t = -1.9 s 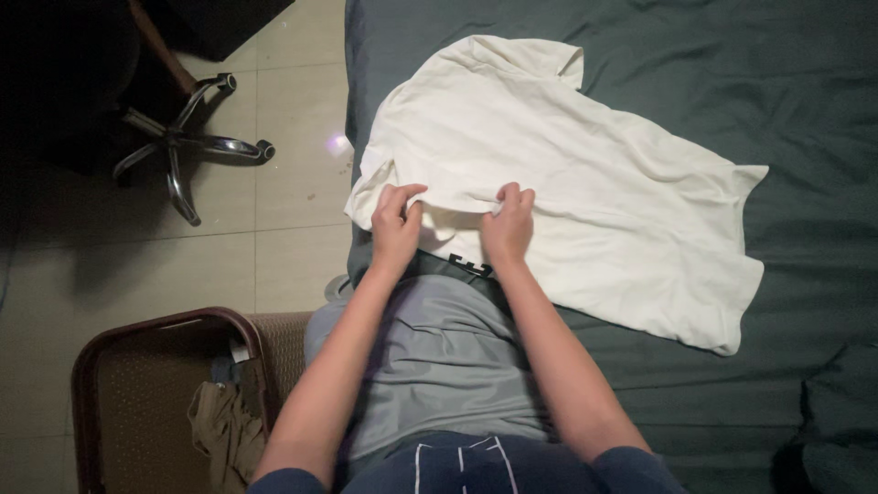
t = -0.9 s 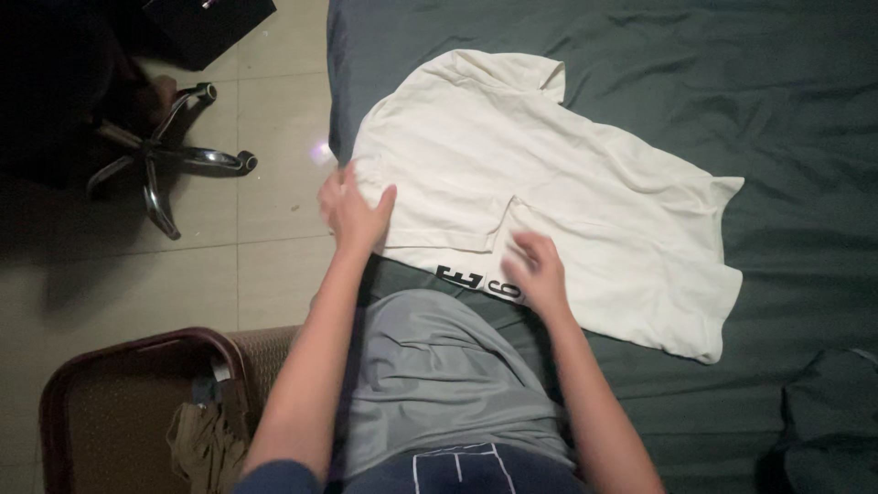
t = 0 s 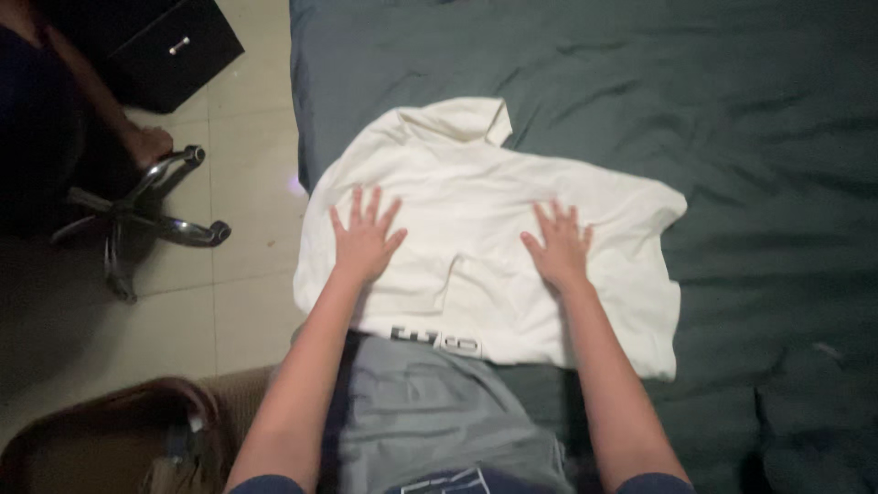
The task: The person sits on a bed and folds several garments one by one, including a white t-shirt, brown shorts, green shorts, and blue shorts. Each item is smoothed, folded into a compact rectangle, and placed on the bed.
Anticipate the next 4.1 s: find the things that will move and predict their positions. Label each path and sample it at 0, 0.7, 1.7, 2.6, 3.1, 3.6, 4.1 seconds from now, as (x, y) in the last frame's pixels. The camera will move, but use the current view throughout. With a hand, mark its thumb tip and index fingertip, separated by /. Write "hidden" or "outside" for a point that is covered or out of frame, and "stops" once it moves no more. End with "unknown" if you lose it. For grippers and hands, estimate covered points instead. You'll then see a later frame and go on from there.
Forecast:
white printed t-shirt: (480, 240) (522, 295) (506, 296) (504, 299) (503, 298) (506, 299) (520, 298)
left hand: (399, 233)/(391, 200) (407, 192)/(398, 188) (403, 189)/(400, 180) (411, 196)/(413, 184) (410, 198)/(417, 186) (406, 194)/(410, 193) (403, 175)/(384, 169)
right hand: (526, 236)/(541, 206) (488, 197)/(501, 185) (496, 194)/(505, 183) (507, 188)/(511, 179) (508, 189)/(513, 180) (508, 188)/(514, 177) (497, 189)/(508, 171)

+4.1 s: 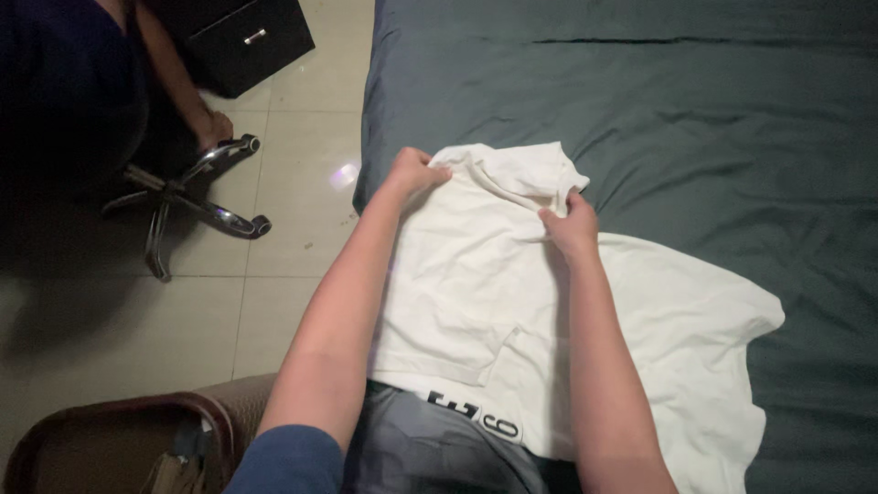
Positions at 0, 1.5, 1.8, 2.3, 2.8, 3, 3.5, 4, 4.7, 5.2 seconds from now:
white printed t-shirt: (542, 322) (519, 283) (518, 285) (517, 284) (514, 282) (503, 286) (520, 287) (573, 330) (567, 335) (558, 319)
left hand: (451, 173)/(433, 163) (552, 318)/(552, 310) (543, 327)/(554, 316) (529, 332)/(535, 326) (589, 298)/(596, 279) (590, 286)/(583, 272) (590, 326)/(601, 298) (442, 285)/(427, 252) (398, 204)/(383, 204) (404, 258)/(386, 255)
right hand: (543, 206)/(559, 191) (705, 308)/(707, 310) (629, 266)/(626, 262) (685, 385)/(681, 385) (708, 325)/(727, 326) (716, 311)/(720, 315) (646, 333)/(690, 310) (501, 318)/(534, 293) (512, 286)/(525, 258) (506, 295)/(524, 277)

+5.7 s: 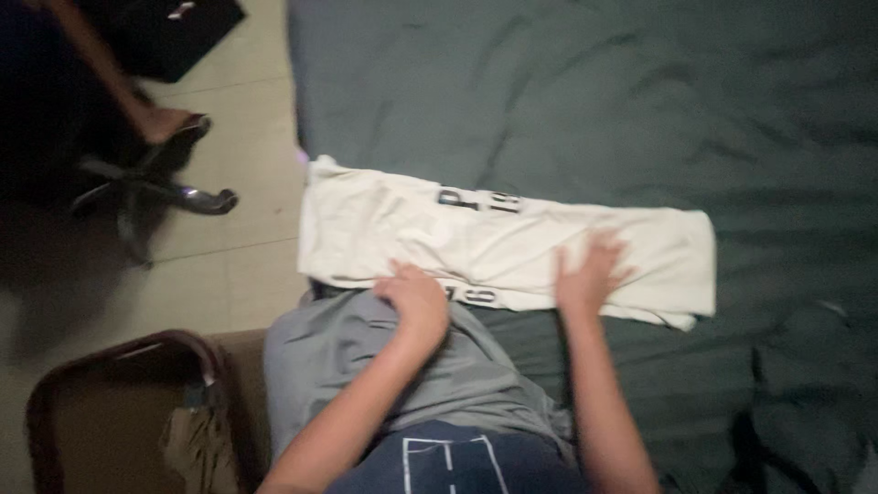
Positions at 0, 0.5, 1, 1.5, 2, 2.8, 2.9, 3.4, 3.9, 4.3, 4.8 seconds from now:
white printed t-shirt: (508, 250) (456, 227) (481, 236) (435, 229) (441, 228) (453, 234) (454, 235) (449, 253) (408, 276) (407, 286) (367, 275)
left hand: (430, 285)/(412, 255) (573, 284)/(584, 270) (583, 292)/(588, 276) (488, 212)/(485, 204) (487, 246)/(466, 244) (443, 180)/(438, 185) (448, 191)/(442, 190) (398, 263)/(408, 243) (365, 238)/(376, 238) (403, 287)/(402, 252) (320, 255)/(361, 250)
right hand: (560, 250)/(603, 230) (635, 241)/(646, 234) (666, 244)/(692, 232) (509, 236)/(519, 219) (490, 246)/(497, 233) (525, 238)/(545, 206) (541, 236)/(573, 213) (516, 256)/(536, 224) (389, 290)/(401, 240) (428, 265)/(477, 232) (405, 319)/(396, 276)

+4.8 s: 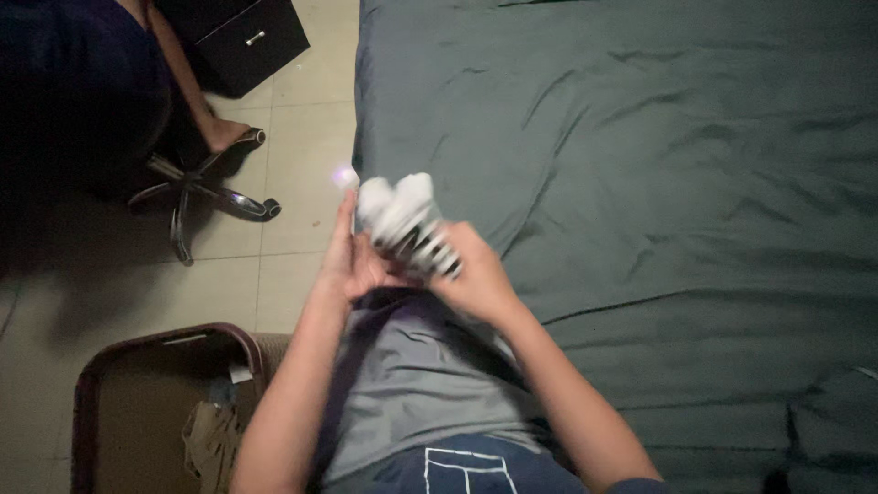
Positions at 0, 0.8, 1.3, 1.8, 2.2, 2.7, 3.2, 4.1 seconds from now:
white printed t-shirt: (407, 226) (738, 306) (791, 314) (768, 409) stops
brown shorts: (210, 446) (210, 446) (210, 446) (210, 446) (210, 446) (79, 456) (35, 427) (374, 298)
left hand: (366, 211)/(399, 219) (689, 290)/(684, 254) (715, 297)/(722, 271) (456, 259)/(453, 251) (215, 404)/(208, 409) (194, 442)/(196, 446) (143, 404)/(169, 402) (472, 370)/(496, 327)
right hand: (433, 275)/(432, 233) (768, 328)/(796, 331) (780, 325)/(871, 344) (497, 249)/(509, 227) (218, 371)/(206, 352) (183, 428)/(186, 389) (165, 366)/(147, 350) (376, 273)/(370, 270)

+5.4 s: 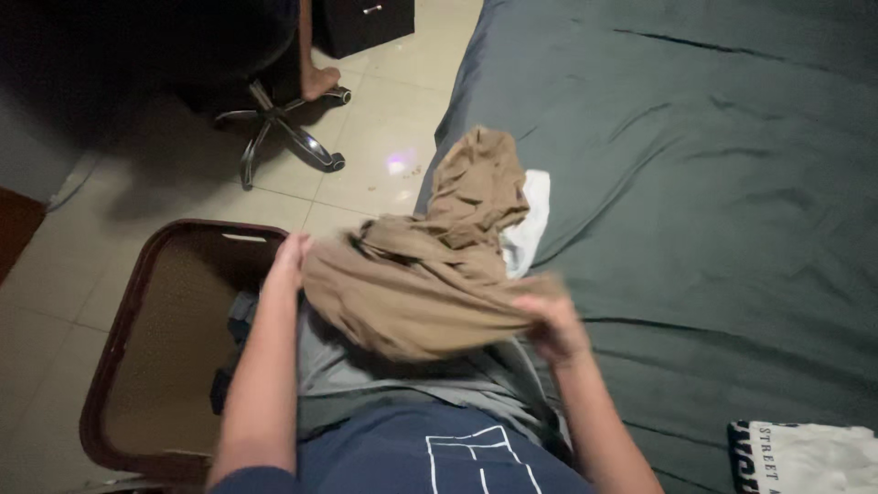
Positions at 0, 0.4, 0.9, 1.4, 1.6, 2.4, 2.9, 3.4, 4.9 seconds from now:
brown shorts: (432, 261) (473, 279) (513, 312) (592, 293) (602, 294) (548, 258) (583, 278) (588, 239) (629, 238)
left hand: (301, 226)/(320, 231) (473, 258)/(474, 199) (525, 248)/(517, 239) (649, 365)/(641, 356) (621, 358)/(611, 310) (419, 126)/(439, 123) (496, 215)/(516, 218) (523, 266)/(523, 254) (513, 181)/(509, 159)
right hand: (529, 297)/(515, 282) (501, 305)/(492, 293) (670, 353)/(656, 325) (570, 286)/(566, 270) (574, 265)/(554, 242) (682, 286)/(688, 271) (683, 309)/(714, 258) (632, 288)/(670, 278) (695, 346)/(710, 329)

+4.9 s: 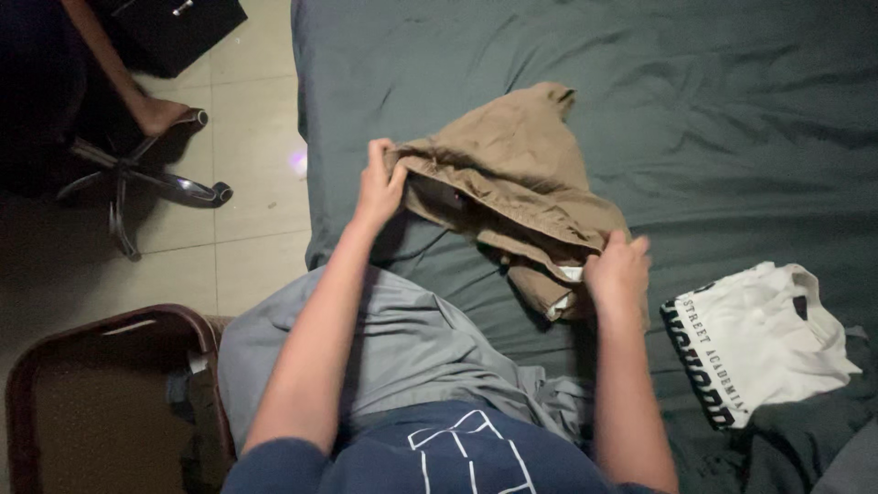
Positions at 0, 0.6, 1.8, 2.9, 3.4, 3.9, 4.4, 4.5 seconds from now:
brown shorts: (514, 185) (453, 167) (459, 208) (440, 232) (458, 267) (509, 280) (472, 279) (473, 278)
left hand: (397, 166)/(386, 147) (308, 224)/(317, 190) (448, 275)/(455, 239) (371, 274)/(372, 164) (442, 306)/(443, 276) (369, 207)/(355, 168) (396, 198)/(401, 193) (394, 196)/(402, 186)
right hand: (599, 262)/(606, 243) (613, 222)/(603, 189) (462, 266)/(471, 237) (466, 225)/(468, 192) (529, 243)/(529, 247) (685, 261)/(652, 272) (503, 301)/(493, 284) (493, 305)/(484, 284)

